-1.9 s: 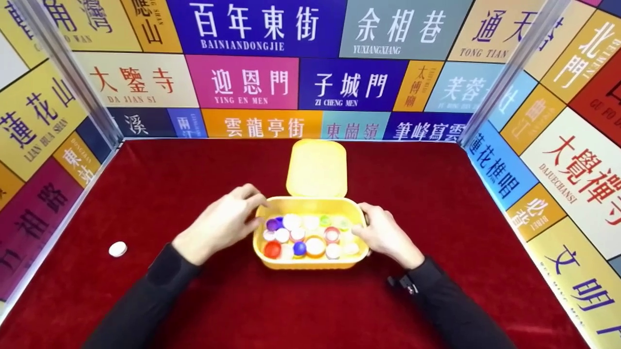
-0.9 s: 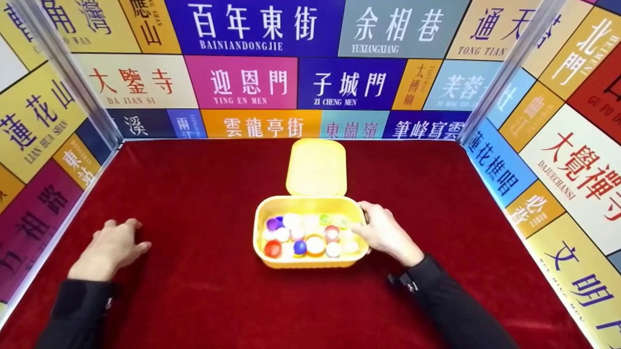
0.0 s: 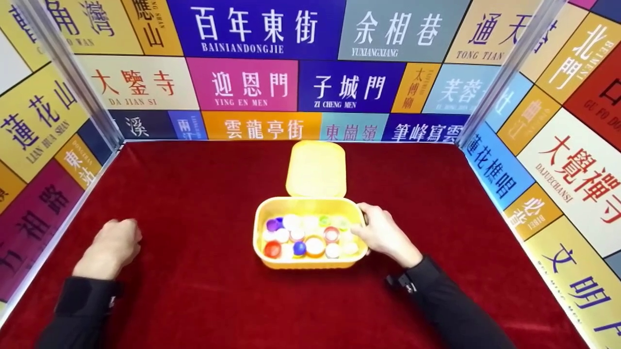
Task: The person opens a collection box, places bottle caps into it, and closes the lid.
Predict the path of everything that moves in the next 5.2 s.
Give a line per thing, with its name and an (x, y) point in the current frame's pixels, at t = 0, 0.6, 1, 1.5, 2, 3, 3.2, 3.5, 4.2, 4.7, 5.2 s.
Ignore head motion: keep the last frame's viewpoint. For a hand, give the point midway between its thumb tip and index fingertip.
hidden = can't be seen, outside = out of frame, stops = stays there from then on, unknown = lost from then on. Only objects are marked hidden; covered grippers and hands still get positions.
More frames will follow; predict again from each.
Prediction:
white bottle cap: hidden (248, 208) (277, 217) (308, 226) hidden hidden hidden hidden hidden hidden hidden
yellow plastic box: (310, 234) (310, 234) (310, 234) (310, 234) (310, 234) (310, 234) (310, 234) (310, 233) (331, 229) (336, 225) (324, 224)
left hand: (143, 238) (260, 203) (310, 220) (316, 223) (312, 219) (268, 204) (267, 211) (270, 221) (288, 218) unknown
right hand: (358, 215) (357, 215) (358, 215) (357, 215) (357, 215) (357, 216) (358, 218) (361, 223) (377, 215) (381, 212) (371, 211)

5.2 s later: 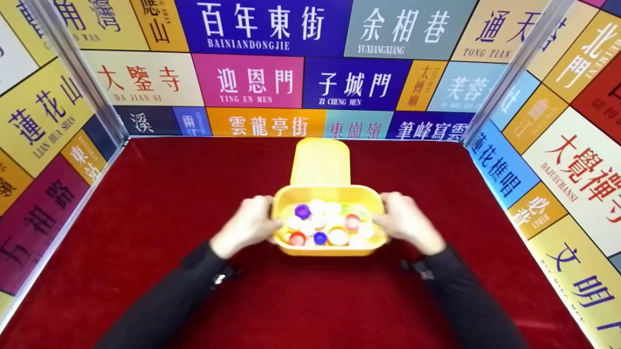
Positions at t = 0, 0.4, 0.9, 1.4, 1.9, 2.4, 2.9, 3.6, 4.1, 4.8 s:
yellow plastic box: (329, 221) (316, 227) (318, 227) (312, 235) stops
yellow plastic lid: (321, 165) (321, 165) (321, 165) (321, 165) (320, 166) (322, 164) (334, 142) (332, 155) (322, 195) (316, 212)
left hand: (284, 212) (273, 219) (275, 219) (275, 219) (274, 219) (275, 219) (275, 219) (275, 219) (277, 221) (268, 207)
right hand: (376, 209) (365, 215) (363, 211) (355, 173) (344, 175) (348, 172) (363, 148) (368, 164) (363, 202) (346, 221)

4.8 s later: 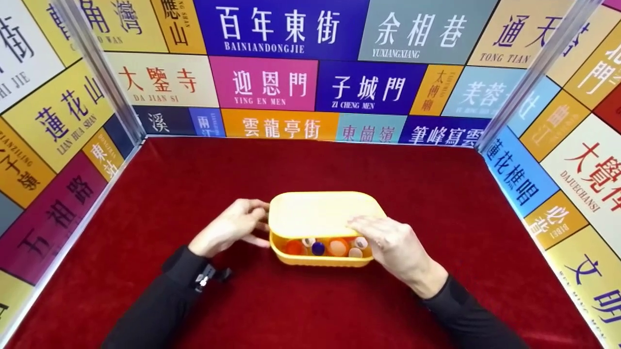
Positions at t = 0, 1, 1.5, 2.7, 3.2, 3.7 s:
yellow plastic lid: (327, 214) (325, 225) stops
left hand: (279, 208) (286, 212) (287, 213) (298, 203) (327, 213) (326, 212)
right hand: (357, 225) (360, 250) (358, 245) (368, 201) (343, 215) (342, 213)

